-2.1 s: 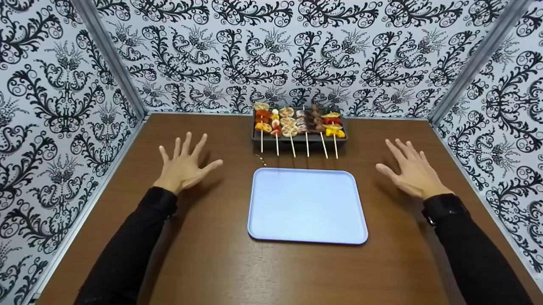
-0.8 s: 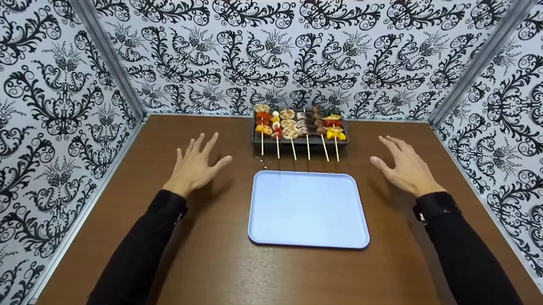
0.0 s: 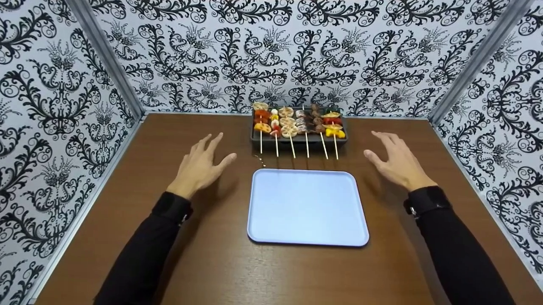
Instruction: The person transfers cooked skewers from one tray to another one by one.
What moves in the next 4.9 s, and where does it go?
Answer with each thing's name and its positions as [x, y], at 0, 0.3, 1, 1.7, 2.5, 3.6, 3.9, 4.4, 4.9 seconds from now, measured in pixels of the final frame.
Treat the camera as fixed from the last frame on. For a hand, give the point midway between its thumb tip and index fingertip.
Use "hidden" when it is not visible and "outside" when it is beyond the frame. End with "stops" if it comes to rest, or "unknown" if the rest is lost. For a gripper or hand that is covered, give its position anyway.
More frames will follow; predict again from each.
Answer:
left hand: [229, 146] [232, 148] [242, 157] [248, 163] [255, 164] [255, 152] [258, 150] [263, 150] [267, 154]
right hand: [371, 144] [367, 145] [359, 143] [349, 142] [342, 146] [336, 150] stops

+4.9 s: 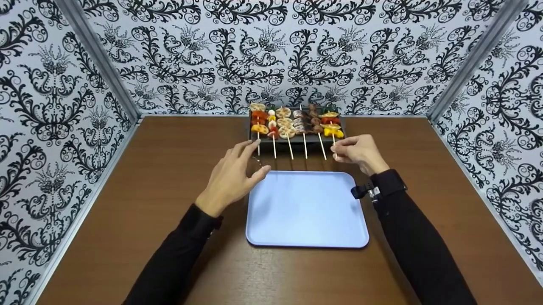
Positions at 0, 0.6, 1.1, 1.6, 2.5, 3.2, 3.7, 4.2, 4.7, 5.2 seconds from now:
skewer with green, red and yellow peppers: [333, 128] [336, 124] [339, 125] [339, 127] [338, 136] [331, 146] [324, 154] [316, 163] [308, 173] [303, 182]
left hand: [265, 156] [261, 160] [255, 163] [249, 166] [249, 176] [252, 184] [253, 188] [254, 193] stops
right hand: [335, 149] [338, 147] [342, 149] [342, 152] [343, 165] [340, 178] [335, 189] [329, 200] [324, 209] [319, 218]

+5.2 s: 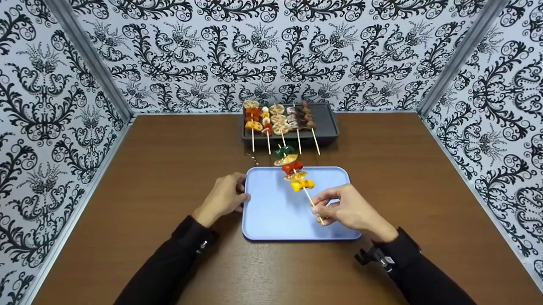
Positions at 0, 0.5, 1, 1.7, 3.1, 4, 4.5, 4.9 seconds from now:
skewer with green, red and yellow peppers: [297, 176] [291, 185] [283, 191] [276, 196] [265, 200] [261, 202] stops
right hand: [314, 211] [310, 219] [302, 224] [293, 227] [271, 236] [264, 239] [262, 238] [264, 233]

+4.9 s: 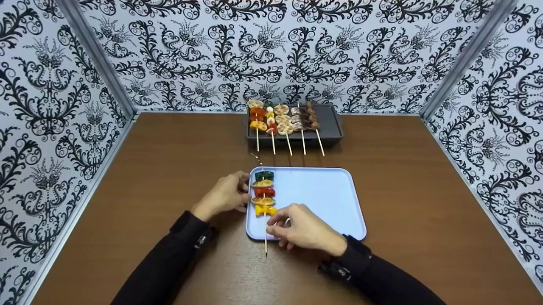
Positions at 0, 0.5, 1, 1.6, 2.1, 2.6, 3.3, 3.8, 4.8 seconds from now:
right hand: [269, 233] [274, 220] [280, 209] [285, 199] [290, 189] [298, 177] [313, 154] [318, 143] [321, 136]

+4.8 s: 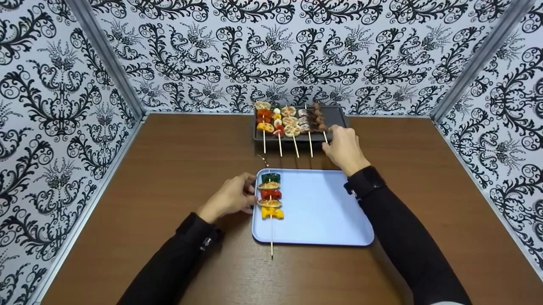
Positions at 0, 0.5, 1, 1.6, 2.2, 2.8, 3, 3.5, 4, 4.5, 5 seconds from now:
brown meatball skewer: [322, 127] [322, 127] [323, 128] [323, 128] [324, 128] [325, 128] [328, 127] [328, 130] [330, 134] [332, 143] [331, 152]
right hand: [329, 138] [329, 145] [328, 150] [326, 152] [328, 153] [331, 153] [331, 153] [332, 155] [333, 161] [336, 169] [336, 181]

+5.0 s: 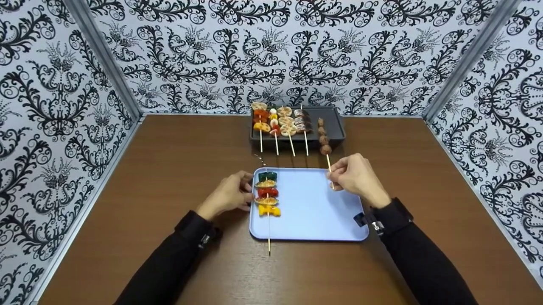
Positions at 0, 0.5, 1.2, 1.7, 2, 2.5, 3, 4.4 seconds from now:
brown meatball skewer: [326, 149] [325, 161] [322, 173] [318, 184] [310, 190] [298, 197] [291, 201] [284, 204]
right hand: [331, 178] [332, 192] [330, 205] [327, 214] [321, 221] [307, 229] [298, 234] [290, 229]

